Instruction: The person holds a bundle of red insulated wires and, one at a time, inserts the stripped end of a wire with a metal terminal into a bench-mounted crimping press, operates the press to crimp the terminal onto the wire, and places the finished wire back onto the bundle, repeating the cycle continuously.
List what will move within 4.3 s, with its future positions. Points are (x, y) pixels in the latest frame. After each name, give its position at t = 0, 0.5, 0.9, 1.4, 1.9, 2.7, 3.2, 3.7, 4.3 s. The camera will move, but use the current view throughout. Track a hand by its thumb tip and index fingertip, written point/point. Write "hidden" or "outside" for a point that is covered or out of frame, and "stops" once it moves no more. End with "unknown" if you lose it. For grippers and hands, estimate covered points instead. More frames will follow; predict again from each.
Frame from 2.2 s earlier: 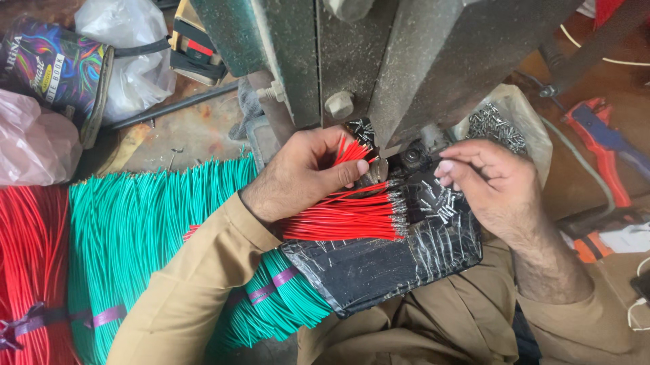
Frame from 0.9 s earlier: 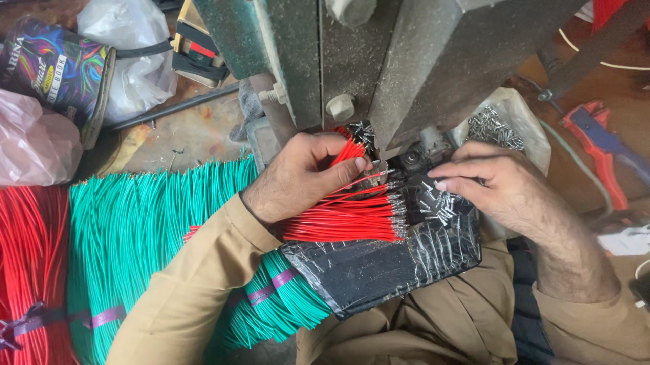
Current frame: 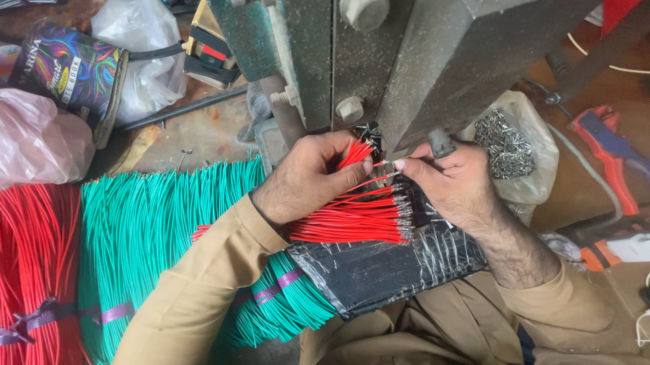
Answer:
small metal terminal: hidden hidden hidden hidden hidden hidden hidden (426, 192) (387, 163)
left hand: (369, 169)/(366, 168) (374, 180)/(371, 177) (372, 174)/(368, 176) (370, 169)/(368, 171) (370, 170)/(368, 170) (371, 168)/(363, 174) (375, 179)/(365, 182) (371, 172)/(365, 172) (368, 168)/(362, 173)
right hand: (404, 165)/(401, 163) (412, 177)/(406, 168) (439, 194)/(437, 187) (446, 202)/(439, 185) (438, 167)/(431, 165) (405, 165)/(413, 171) (430, 188)/(425, 179) (438, 192)/(444, 189) (400, 163)/(402, 167)

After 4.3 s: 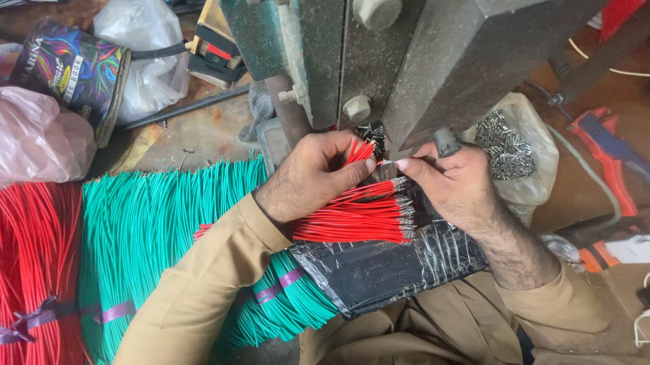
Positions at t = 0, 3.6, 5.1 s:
small bunch of red wires: (359, 153) (295, 152) (360, 161)
left hand: (373, 166)/(366, 171) (308, 170)/(306, 161) (372, 180)/(367, 188)
right hand: (404, 162)/(406, 166) (463, 230)/(465, 228) outside

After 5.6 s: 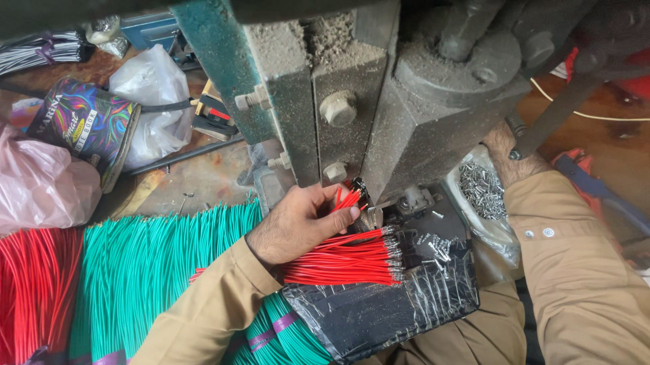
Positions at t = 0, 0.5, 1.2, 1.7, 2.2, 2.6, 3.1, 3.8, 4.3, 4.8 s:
small bunch of red wires: (347, 200) (348, 202) (351, 212) (348, 211) (355, 214) (355, 215) (359, 220) (356, 217) (355, 215) (348, 218)
small metal terminal: hidden hidden hidden (401, 208) (379, 217) hidden hidden hidden hidden hidden
small metal terminal: hidden hidden hidden hidden hidden hidden hidden (402, 208) (377, 217) hidden
left hand: (356, 213)/(353, 217) (356, 216)/(353, 220) (363, 225)/(358, 228) (362, 224)/(357, 226) (366, 225)/(366, 224) (367, 224)/(367, 223) (369, 234)/(371, 233) (362, 227)/(355, 232) (364, 227)/(359, 228) (364, 226)/(359, 228)
right hand: (442, 81)/(438, 66) (457, 85)/(455, 68) (461, 234)/(460, 226) (416, 215)/(409, 207) (390, 219)/(389, 217) (391, 219)/(389, 215) (428, 247)/(420, 237) (419, 219)/(411, 212) (390, 222)/(390, 220) (391, 222)/(390, 217)

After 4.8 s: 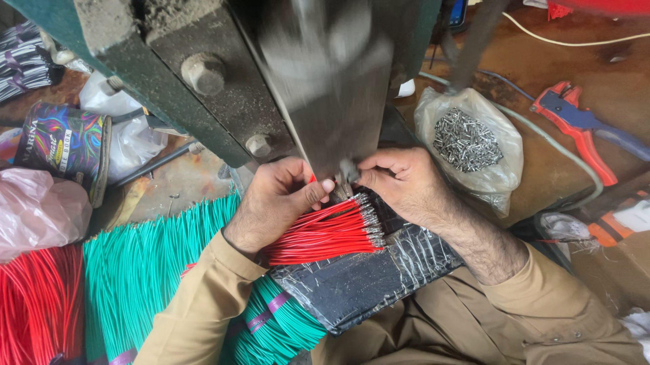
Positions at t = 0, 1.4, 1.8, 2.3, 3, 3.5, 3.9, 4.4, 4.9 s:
left hand: (328, 186)/(325, 189) (321, 187)/(315, 195) (323, 186)/(319, 191) (327, 185)/(328, 187) (327, 201)/(326, 200) (319, 193)/(318, 191) (319, 195)/(319, 202) (322, 192)/(319, 199) (326, 192)/(323, 197)
right hand: (356, 179)/(356, 175) (383, 182)/(383, 174) (359, 177)/(360, 176) (354, 176)/(350, 172) (372, 194)/(364, 188) (418, 204)/(413, 194) (421, 206)/(420, 200) (359, 181)/(351, 171) (355, 181)/(350, 177)

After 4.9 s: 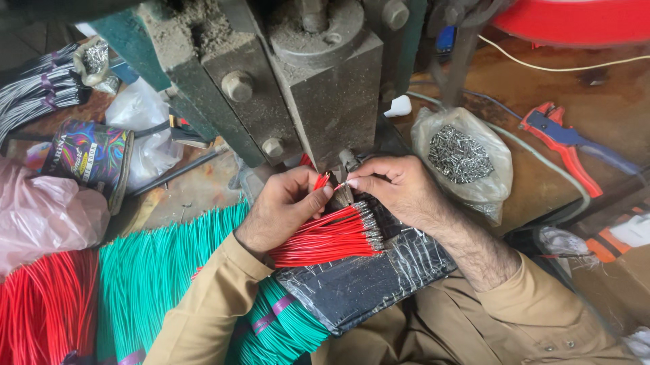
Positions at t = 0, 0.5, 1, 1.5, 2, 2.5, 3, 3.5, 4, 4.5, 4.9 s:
small metal terminal: hidden hidden (384, 181) (346, 180) hidden hidden hidden hidden hidden hidden hidden
left hand: (330, 192)/(327, 197) (333, 206)/(331, 198) (325, 194)/(324, 192) (325, 190)/(325, 191) (327, 191)/(326, 195) (332, 207)/(330, 203) (327, 194)/(325, 194) (326, 189)/(324, 193) (328, 190)/(326, 194) stops
right hand: (355, 183)/(350, 180) (387, 198)/(382, 191) (391, 185)/(387, 182) (358, 180)/(355, 180) (354, 182)/(350, 178) (389, 199)/(382, 194) (403, 193)/(401, 189) (361, 179)/(357, 180) (355, 183)/(354, 183) (356, 186)/(351, 181) (408, 214)/(402, 204)

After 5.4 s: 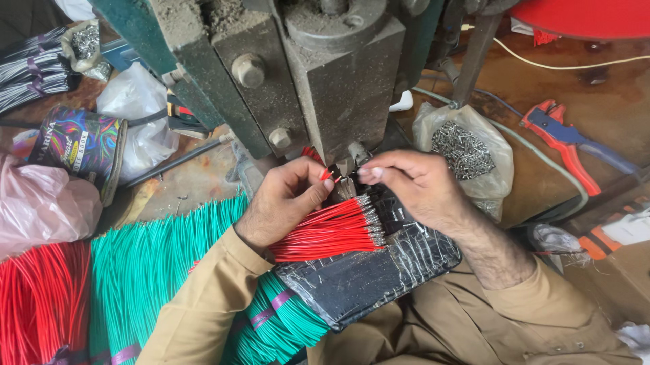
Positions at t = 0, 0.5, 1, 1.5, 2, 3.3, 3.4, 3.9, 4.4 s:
small bunch of red wires: (325, 176) (325, 176) (327, 178) (323, 180) (325, 178) (324, 176) (323, 175) (323, 180) (329, 191)
left hand: (330, 185)/(329, 187) (331, 187)/(331, 187) (331, 189)/(330, 193) (328, 189)/(327, 191) (329, 188)/(328, 191) (329, 185)/(327, 188) (329, 185)/(328, 188) (332, 187)/(330, 190) (338, 205)/(335, 199)
right hand: (379, 176)/(369, 173) (356, 179)/(354, 178) (359, 181)/(353, 177) (364, 175)/(360, 161) (411, 214)/(408, 203) (369, 178)/(364, 174) (363, 178)/(360, 176) (361, 180)/(361, 178) (412, 202)/(403, 192)

